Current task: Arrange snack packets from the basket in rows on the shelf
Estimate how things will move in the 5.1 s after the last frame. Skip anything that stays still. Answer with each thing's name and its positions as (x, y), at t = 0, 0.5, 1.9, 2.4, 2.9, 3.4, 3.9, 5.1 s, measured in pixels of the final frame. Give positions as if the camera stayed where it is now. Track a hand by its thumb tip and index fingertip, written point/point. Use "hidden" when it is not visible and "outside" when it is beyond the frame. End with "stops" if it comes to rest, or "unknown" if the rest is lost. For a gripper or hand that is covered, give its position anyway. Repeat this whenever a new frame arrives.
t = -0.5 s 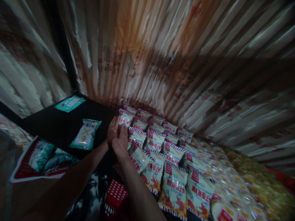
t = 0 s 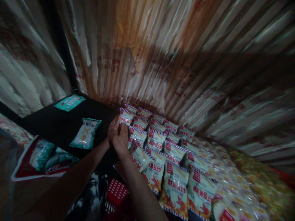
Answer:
cream and orange snack packet with striped edges: (139, 160) (139, 160) (131, 149) (129, 152) (130, 161) stops
right hand: (116, 129)/(121, 123) (122, 148)/(125, 135) (130, 181)/(133, 164) (132, 183)/(135, 165) (149, 203)/(150, 183) (165, 218)/(163, 195) (168, 215)/(167, 195) (173, 208)/(176, 192)

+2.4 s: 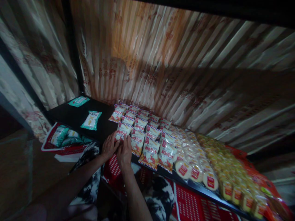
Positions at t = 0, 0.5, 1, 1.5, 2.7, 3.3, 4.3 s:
left hand: (119, 140)/(117, 132) (120, 146)/(120, 136) (131, 153)/(135, 145) (135, 150)/(136, 140) (135, 146)/(135, 137) stops
right hand: (122, 145)/(124, 136) (132, 155)/(133, 145) (140, 160)/(140, 149) (142, 159)/(142, 149) (146, 156)/(148, 149) (147, 157)/(154, 150) (147, 150)/(157, 145)

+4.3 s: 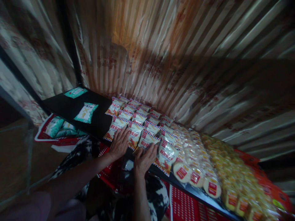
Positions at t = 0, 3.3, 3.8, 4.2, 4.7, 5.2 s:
cream and orange snack packet with striped edges: hidden (113, 161) (109, 167) (106, 172) (105, 168) (102, 168)
left hand: (127, 141)/(131, 132) (111, 153)/(113, 151) (110, 151)/(111, 151) (109, 153)/(109, 156) (104, 152)/(106, 153) (100, 150)/(103, 154)
right hand: (142, 148)/(154, 143) (118, 159)/(116, 160) (115, 162)/(112, 166) (112, 165)/(111, 172) (109, 170)/(114, 164) (103, 178)/(108, 166)

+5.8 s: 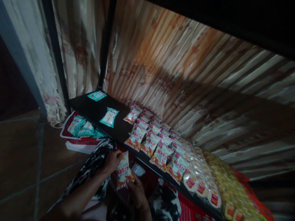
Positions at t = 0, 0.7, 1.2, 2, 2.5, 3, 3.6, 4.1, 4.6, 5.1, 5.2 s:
cream and orange snack packet with striped edges: (124, 171) (122, 168) (137, 164) (139, 170) (136, 173) (136, 171) (132, 168) (131, 166) (128, 158) (123, 141) (122, 141)
left hand: (122, 153)/(123, 157) (121, 149)/(122, 151) (124, 155)/(127, 158) (134, 169)/(133, 161) (141, 175)/(137, 166) unknown
right hand: (128, 179)/(127, 170) (128, 174)/(125, 165) (140, 173)/(138, 166) (147, 184)/(142, 173) unknown

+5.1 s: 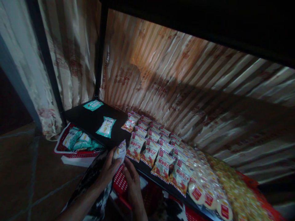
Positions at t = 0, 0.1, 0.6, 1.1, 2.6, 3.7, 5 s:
cream and orange snack packet with striped edges: (120, 153) (119, 153) (122, 147) (120, 145) (122, 132) (126, 129) (129, 127)
left hand: (119, 157)/(117, 148) (118, 154)/(117, 146) (116, 150)/(117, 143) (115, 148)/(112, 141) (120, 136)/(118, 130) (122, 134)/(121, 128) (127, 130)/(126, 125)
right hand: (125, 168)/(125, 158) (123, 164)/(124, 154) (118, 153)/(121, 146) (120, 149)/(122, 143) (120, 143)/(125, 138) (122, 139)/(125, 136) (133, 140)/(137, 133)

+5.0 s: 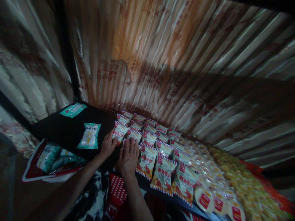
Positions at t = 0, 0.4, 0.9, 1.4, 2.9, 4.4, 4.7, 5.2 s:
left hand: (116, 137)/(115, 129) (116, 137)/(114, 128) (116, 137)/(113, 128) (117, 138)/(115, 129) (128, 171)/(125, 153) (126, 157)/(127, 146) (128, 159)/(127, 146) (130, 161)/(131, 149)
right hand: (123, 149)/(127, 139) (123, 148)/(128, 139) (124, 148)/(128, 139) (123, 149)/(128, 139) (139, 177)/(143, 167) (146, 165)/(157, 156) (144, 166)/(152, 157) (142, 166)/(151, 158)

